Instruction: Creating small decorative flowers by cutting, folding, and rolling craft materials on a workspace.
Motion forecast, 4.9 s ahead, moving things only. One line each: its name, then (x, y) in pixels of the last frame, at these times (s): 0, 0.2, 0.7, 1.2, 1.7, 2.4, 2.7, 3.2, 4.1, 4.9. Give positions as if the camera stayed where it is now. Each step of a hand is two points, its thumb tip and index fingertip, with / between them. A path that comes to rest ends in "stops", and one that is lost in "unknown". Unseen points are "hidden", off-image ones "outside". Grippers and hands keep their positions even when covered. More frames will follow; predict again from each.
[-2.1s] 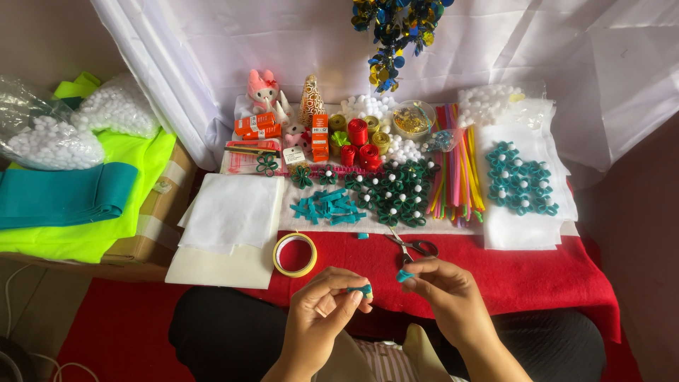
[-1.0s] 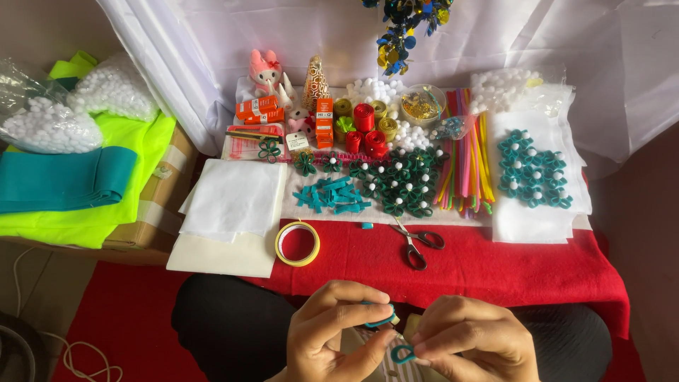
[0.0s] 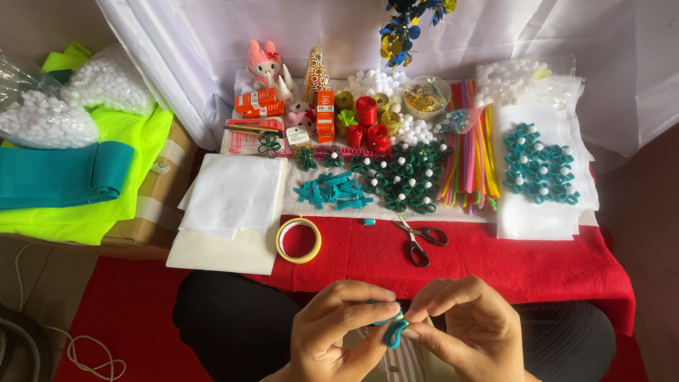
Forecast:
teal fabric flower of joined loops: (384, 315) (384, 315) (394, 318) (397, 314) (399, 314) (365, 245) (364, 242) (356, 233) hidden (361, 235)
small teal fabric loop: (395, 334) (394, 334) (396, 332) (398, 319) hidden hidden hidden hidden hidden hidden
left hand: (396, 319)/(395, 306) (397, 317)/(394, 305) (393, 319)/(397, 306) (399, 324)/(400, 304) (394, 331)/(393, 314) (361, 250)/(360, 244) (360, 248)/(360, 242) (361, 248)/(353, 224) (368, 240)/(371, 229) (406, 227)/(405, 210)
right hand: (412, 336)/(435, 317) (411, 334)/(435, 315) (408, 328)/(435, 315) (405, 323)/(420, 307) (402, 327)/(397, 303) (415, 242)/(418, 230) (406, 225)/(408, 219) (401, 218)/(405, 219) (411, 214)/(411, 203) (416, 242)/(414, 229)

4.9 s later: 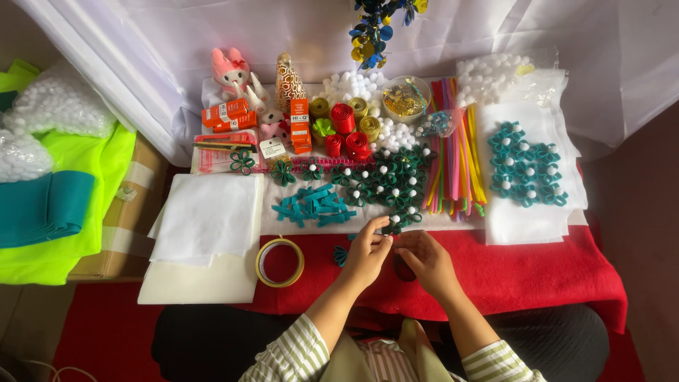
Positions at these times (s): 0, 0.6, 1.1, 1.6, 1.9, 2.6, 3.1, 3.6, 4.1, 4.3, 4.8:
tiny piece of tape: hidden hidden hidden hidden (381, 238) (396, 316) (390, 329) (390, 333) (392, 326) (389, 323) (386, 324)
left hand: (390, 238)/(389, 218) (377, 220)/(382, 203) (377, 229)/(381, 215) (373, 230)/(378, 212) (375, 255)/(381, 239) (394, 323)/(393, 325) (387, 327)/(389, 333) (383, 328)/(384, 336) (385, 329)/(387, 327) (381, 327)/(384, 324) (382, 325)/(380, 325)
right hand: (401, 252)/(399, 238) (405, 258)/(401, 243) (406, 260)/(402, 244) (405, 258)/(403, 244) (405, 271)/(395, 255) (415, 337)/(403, 311) (411, 331)/(401, 331) (415, 341)/(401, 333) (399, 326)/(394, 319) stops

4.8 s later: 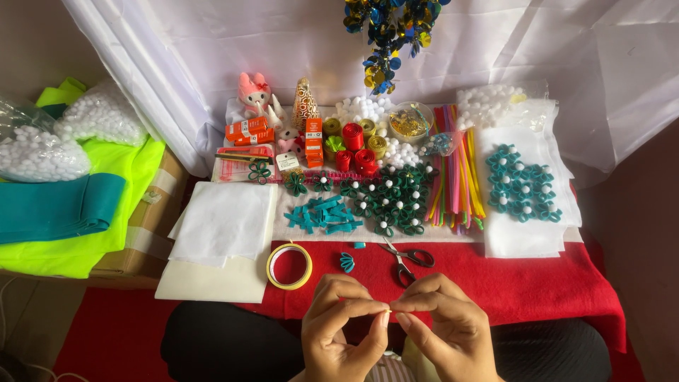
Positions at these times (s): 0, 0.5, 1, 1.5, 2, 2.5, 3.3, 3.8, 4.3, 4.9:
teal fabric flower of joined loops: (347, 262) (347, 262) (347, 262) (347, 262) (347, 262) (347, 262) (372, 272) (382, 299) (387, 306) (387, 310)
tiny piece of tape: (390, 311) (391, 309) (396, 309) (389, 310) (391, 303) (403, 289) (398, 307) (405, 318) stops
left hand: (387, 309)/(385, 309) (388, 307)/(386, 305) (386, 308)/(390, 304) (386, 309)/(381, 313) (387, 301)/(385, 305) (360, 270)/(357, 246) (382, 281)/(382, 262) (390, 310)/(390, 292) (397, 319)/(396, 293) (397, 313)/(397, 298)
right hand: (400, 316)/(393, 310) (397, 312)/(397, 310) (403, 309)/(403, 313) (396, 312)/(396, 314) (398, 304)/(396, 309) (412, 292)/(409, 296) (403, 306)/(403, 310) (412, 318)/(414, 319) (407, 317)/(405, 311) (405, 314)/(406, 308)

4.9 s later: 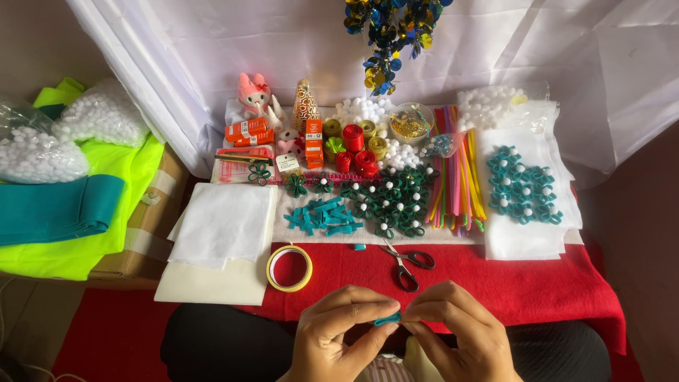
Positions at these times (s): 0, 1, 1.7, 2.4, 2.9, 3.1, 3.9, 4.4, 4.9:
teal fabric flower of joined loops: (387, 319) (383, 322) (327, 283) (326, 281) (356, 304) (367, 316) (375, 325) stops
small teal fabric loop: (360, 247) (360, 247) (360, 247) (349, 249) (360, 326) (366, 343) (375, 345) (373, 341) (370, 334)
left hand: (396, 321)/(397, 307) (394, 339)/(391, 315) (335, 294)/(333, 275) (330, 290)/(334, 273) (358, 314)/(362, 304) (367, 326)/(371, 314) (377, 331)/(379, 315) (380, 329)/(380, 312) (390, 346)/(384, 316)
right hand: (405, 323)/(406, 316) (404, 325)/(406, 325) (371, 253)/(371, 251) (357, 257)/(357, 251) (390, 336)/(384, 328) (392, 343)/(395, 334) (400, 344)/(430, 329) (396, 341)/(427, 329) (392, 336)/(413, 327)

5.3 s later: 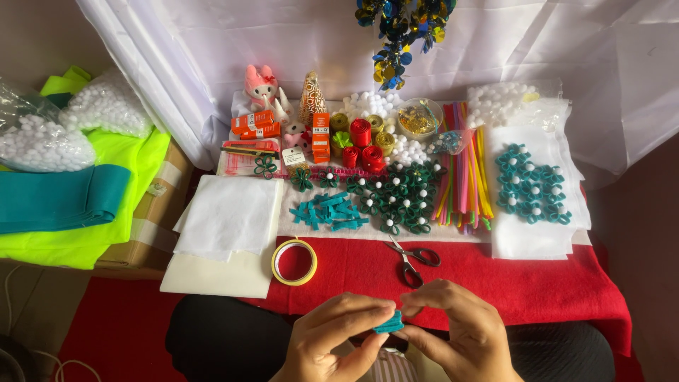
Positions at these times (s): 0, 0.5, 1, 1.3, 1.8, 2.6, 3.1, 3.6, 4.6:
teal fabric flower of joined loops: (389, 323) (394, 331) (388, 314) (387, 305) (385, 282) (375, 263) (370, 256) stops
left hand: (386, 330)/(388, 311) (387, 334)/(385, 328) (379, 316)/(378, 305) (378, 306)/(380, 291) (380, 294)/(367, 282) (370, 276)/(358, 279) (368, 264)/(359, 270) (363, 271)/(358, 267) (359, 264)/(358, 254)
right hand: (398, 334)/(403, 304) (400, 344)/(399, 323) (385, 336)/(395, 309) (395, 310)/(403, 301) (391, 287)/(398, 277) (382, 281)/(384, 271) (376, 268)/(380, 261) (380, 271)/(383, 264) (391, 265)/(392, 259)

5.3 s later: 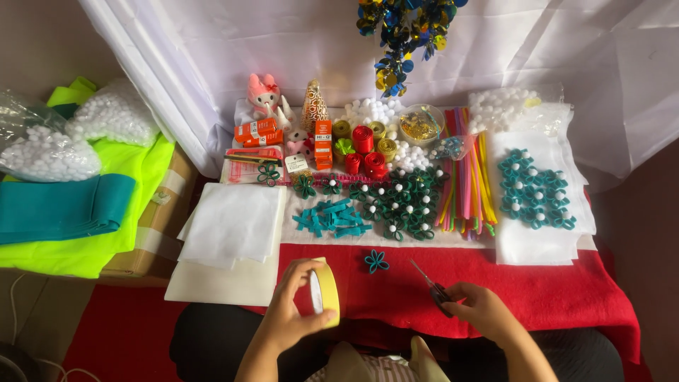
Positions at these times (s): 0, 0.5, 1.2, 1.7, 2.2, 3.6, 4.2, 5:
black-handled scissors: (437, 291) (472, 325) (426, 329) (432, 323) (433, 322) (437, 359) stops
yellow tape roll: (324, 294) (371, 365) (384, 373) (385, 371) (385, 369) (377, 371) stops
left hand: (333, 313)/(323, 267) outside/(384, 330) outside/(405, 361) outside/(404, 354) outside/(399, 329) outside/(389, 330) outside/(390, 341) outside/(393, 337)
right hand: (446, 307)/(444, 302) (448, 350)/(455, 312) (396, 332)/(409, 326) (402, 323)/(417, 317) (401, 323)/(418, 317) outside/(469, 370) outside/(473, 367) outside/(469, 365)

